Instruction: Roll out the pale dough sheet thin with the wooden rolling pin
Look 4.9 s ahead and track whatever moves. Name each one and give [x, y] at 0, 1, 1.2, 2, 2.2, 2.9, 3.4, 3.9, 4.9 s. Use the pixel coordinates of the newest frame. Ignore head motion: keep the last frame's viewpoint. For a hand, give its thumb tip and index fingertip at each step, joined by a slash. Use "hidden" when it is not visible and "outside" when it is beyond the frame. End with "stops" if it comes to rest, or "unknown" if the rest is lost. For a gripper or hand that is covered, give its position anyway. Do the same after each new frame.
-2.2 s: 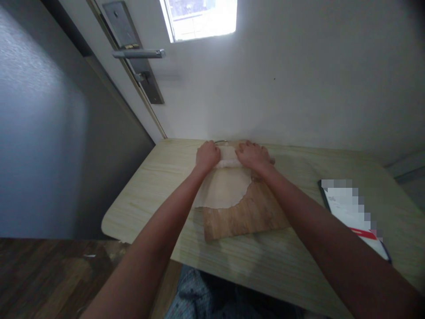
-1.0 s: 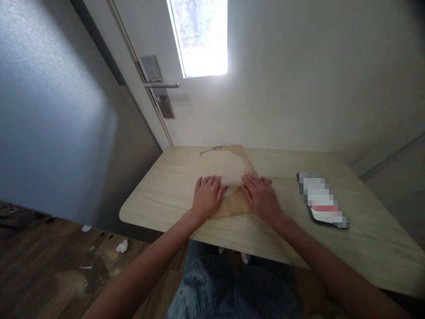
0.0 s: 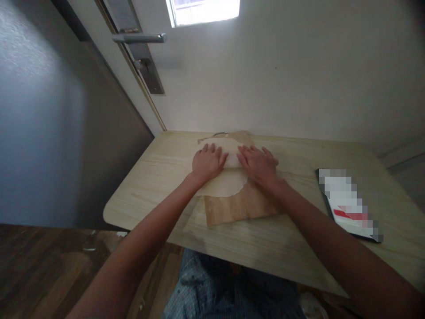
wooden rolling pin: [236, 162] [234, 157] [234, 160] [237, 170] [236, 166] [237, 168] [237, 171] [237, 157] [236, 151]
left hand: [228, 155]/[221, 153] [217, 142]/[212, 149] [218, 149]/[214, 153] [226, 174]/[217, 169] [226, 163]/[217, 162] [226, 170]/[217, 166] [225, 187]/[217, 167] [226, 148]/[220, 148] [224, 137]/[219, 141]
right hand: [239, 155]/[238, 149] [239, 144]/[240, 149] [242, 149]/[241, 153] [238, 174]/[242, 166] [235, 166]/[240, 164] [234, 173]/[240, 165] [241, 186]/[240, 167] [236, 153]/[237, 143] [236, 141]/[239, 138]

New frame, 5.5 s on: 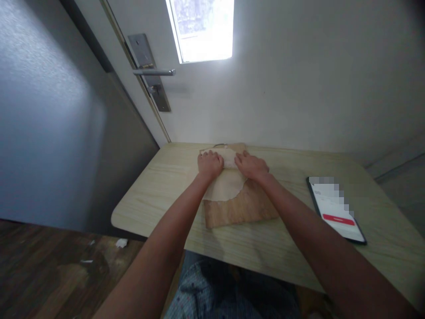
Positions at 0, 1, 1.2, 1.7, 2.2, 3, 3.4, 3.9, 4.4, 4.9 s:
left hand: [220, 156]/[216, 158] [220, 154]/[217, 157] [221, 149]/[218, 150] [223, 140]/[220, 146] [221, 148]/[218, 151] [221, 159]/[215, 155] [222, 153]/[219, 147] [223, 149]/[221, 148] [222, 157]/[219, 158] [222, 159]/[218, 157]
right hand: [236, 158]/[237, 157] [239, 155]/[239, 156] [238, 150]/[240, 152] [238, 144]/[239, 146] [238, 149]/[239, 152] [235, 162]/[238, 160] [237, 155]/[238, 154] [237, 150]/[239, 151] [236, 159]/[237, 162] [235, 162]/[237, 164]

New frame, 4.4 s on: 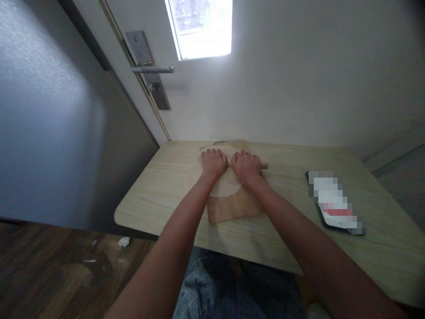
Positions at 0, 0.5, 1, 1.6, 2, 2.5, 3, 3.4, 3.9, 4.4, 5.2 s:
right hand: [236, 156]/[237, 159] [235, 159]/[237, 161] [235, 151]/[236, 154] [235, 147]/[236, 151] [235, 152]/[236, 155] [234, 159]/[235, 158] [234, 158]/[235, 160] [234, 151]/[236, 155] stops

